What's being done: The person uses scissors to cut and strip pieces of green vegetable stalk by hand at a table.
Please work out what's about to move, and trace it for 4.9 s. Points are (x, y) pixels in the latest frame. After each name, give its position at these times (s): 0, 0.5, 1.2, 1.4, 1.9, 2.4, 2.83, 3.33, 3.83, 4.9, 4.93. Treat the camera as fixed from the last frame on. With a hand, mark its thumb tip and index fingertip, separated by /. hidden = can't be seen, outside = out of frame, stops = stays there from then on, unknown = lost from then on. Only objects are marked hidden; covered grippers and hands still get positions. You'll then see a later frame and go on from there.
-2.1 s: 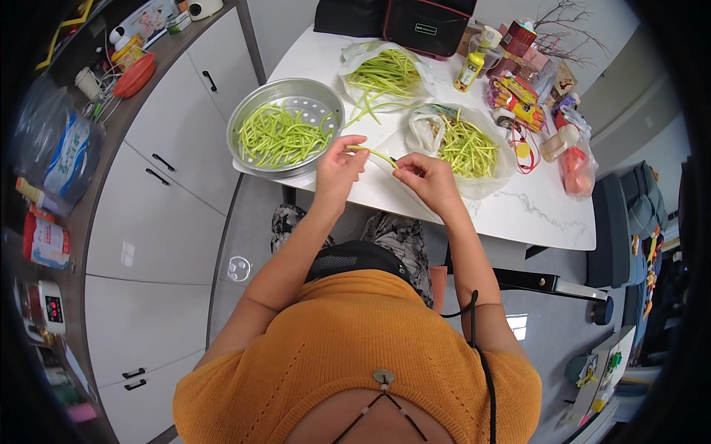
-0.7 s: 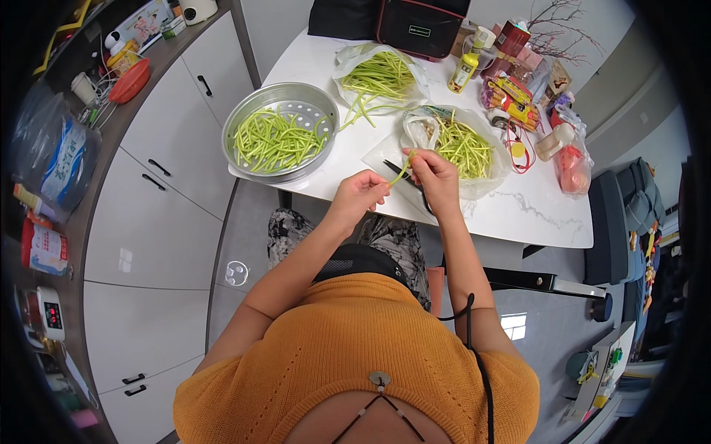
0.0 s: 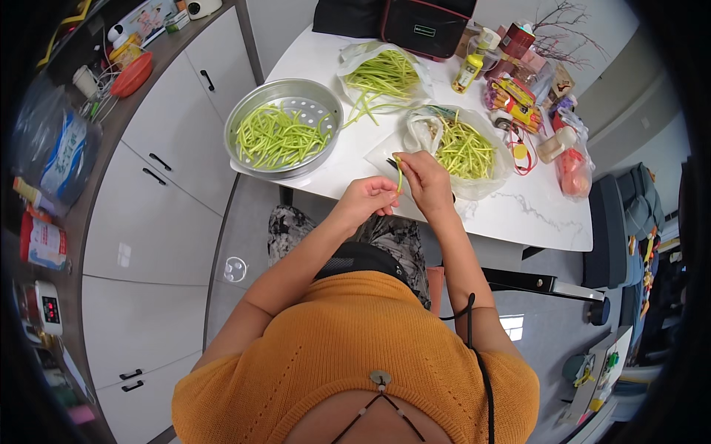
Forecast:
short green vegetable stalk: (400, 178) (386, 163) (291, 118) hidden hidden hidden hidden hidden hidden hidden hidden
long curved green vegetable stalk: (377, 107) (377, 107) (377, 107) (377, 107) (381, 105) (409, 83) (386, 130) (411, 148) (406, 152) (392, 160) (392, 161)
left hand: (394, 192)/(398, 193) (382, 180)/(385, 182) (289, 129)/(286, 119) (298, 132)/(296, 121) (331, 150)/(332, 142) (353, 167)/(355, 157) (362, 160)/(359, 139) (377, 162)/(380, 152) (384, 174)/(391, 169) (375, 179)/(382, 171) (375, 179)/(381, 172)
right hand: (403, 165)/(401, 158) (399, 169)/(403, 168) (470, 145)/(470, 133) (467, 136)/(465, 126) (425, 113)/(427, 108) (459, 102)/(461, 97) (456, 142)/(453, 136) (483, 163)/(458, 164) (437, 175)/(425, 157) (433, 160)/(413, 152) (436, 159)/(413, 153)

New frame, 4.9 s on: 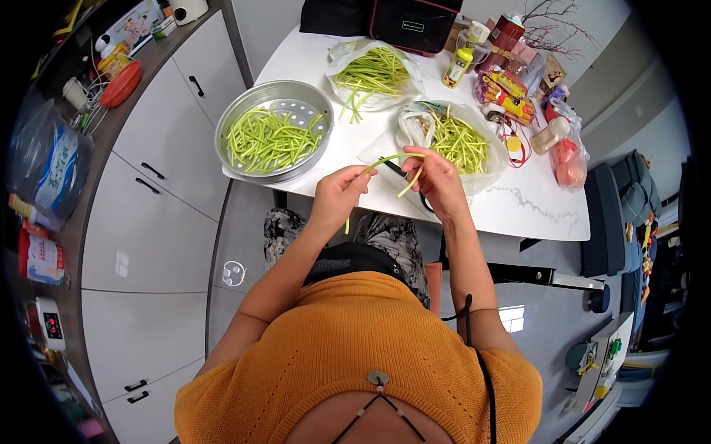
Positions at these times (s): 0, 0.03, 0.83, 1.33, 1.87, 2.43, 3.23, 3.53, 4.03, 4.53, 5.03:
long curved green vegetable stalk: (384, 159) (384, 160) (405, 180) (409, 162) (409, 175) (402, 168) (334, 153) (342, 156) (351, 161) (364, 173) (395, 170)
left hand: (368, 178)/(375, 170) (367, 178)/(374, 171) (388, 192)/(392, 189) (378, 184)/(384, 179) (373, 182)/(379, 178) (379, 185)/(384, 181) (329, 145)/(337, 138) (333, 149)/(338, 144) (345, 154)/(345, 156) (352, 160)/(351, 141) (379, 187)/(386, 183)
right hand: (425, 157)/(405, 150) (429, 156)/(405, 150) (414, 174)/(406, 174) (436, 155)/(404, 157) (415, 184)/(394, 166) (407, 172)/(402, 163) (444, 149)/(446, 143) (468, 145)/(470, 137) (391, 178)/(389, 166) (383, 193)/(384, 191) (405, 181)/(400, 171)

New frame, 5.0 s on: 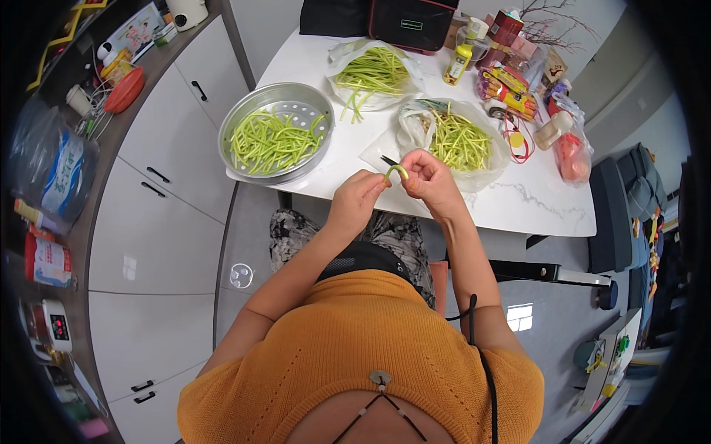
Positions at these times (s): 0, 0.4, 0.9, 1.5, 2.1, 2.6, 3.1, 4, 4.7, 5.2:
long curved green vegetable stalk: (396, 168) (396, 168) (398, 177) (395, 173) (283, 109) hidden hidden hidden hidden hidden
left hand: (381, 186)/(388, 182) (382, 188)/(388, 184) (386, 194)/(390, 191) (384, 193)/(390, 190) (278, 129)/(278, 123) (318, 147)/(319, 138) (357, 181)/(361, 174) (355, 177)/(359, 171) (351, 179)/(356, 173) (341, 185)/(344, 180)
right hand: (406, 179)/(401, 169) (403, 181)/(392, 161) (402, 174)/(395, 168) (403, 169)/(406, 166) (467, 136)/(472, 129) (418, 121)/(415, 114) (352, 102)/(369, 90) (377, 100)/(374, 84) (377, 98)/(378, 74) (371, 95)/(373, 86)

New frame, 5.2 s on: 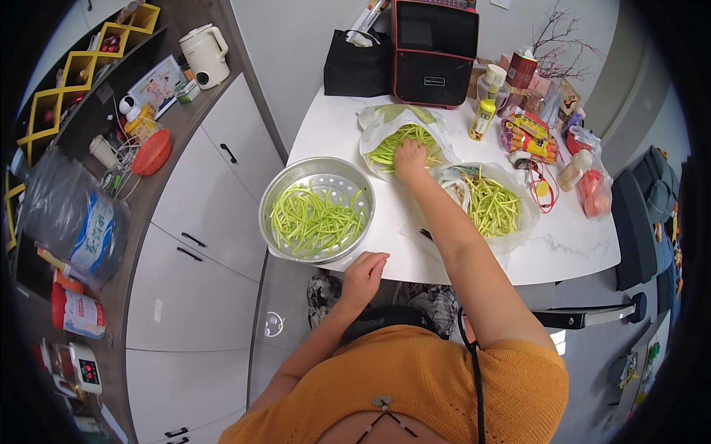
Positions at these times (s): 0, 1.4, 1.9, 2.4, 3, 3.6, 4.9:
bunch of green vegetable stalks: (402, 149) (390, 176) (392, 210) (398, 214) stops
pale green vegetable stalk: hidden hidden hidden (422, 222) (424, 207) (394, 240) (389, 245)
left hand: (383, 262)/(386, 257) (371, 247)/(369, 235) (373, 251)/(369, 236) (382, 256)/(381, 248) (374, 255)/(375, 247) (416, 254)/(421, 244) (386, 244)/(393, 234)
right hand: (402, 160)/(403, 150) (384, 201)/(389, 164) (388, 214)/(402, 183) (443, 227)/(439, 221) (447, 215)/(453, 211) (436, 263)/(439, 257) (441, 278)/(439, 268)

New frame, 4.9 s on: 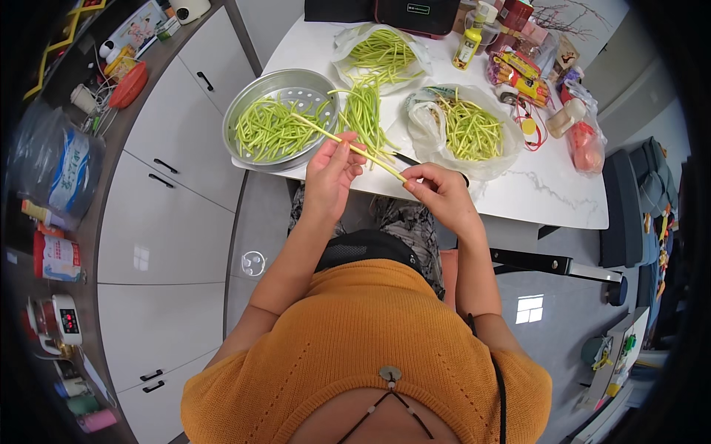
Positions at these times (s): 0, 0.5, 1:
pale green vegetable stalk: (349, 147) (398, 164) (399, 176)
left hand: (344, 144)/(354, 135) (378, 165)/(385, 164) (383, 168)/(390, 170)

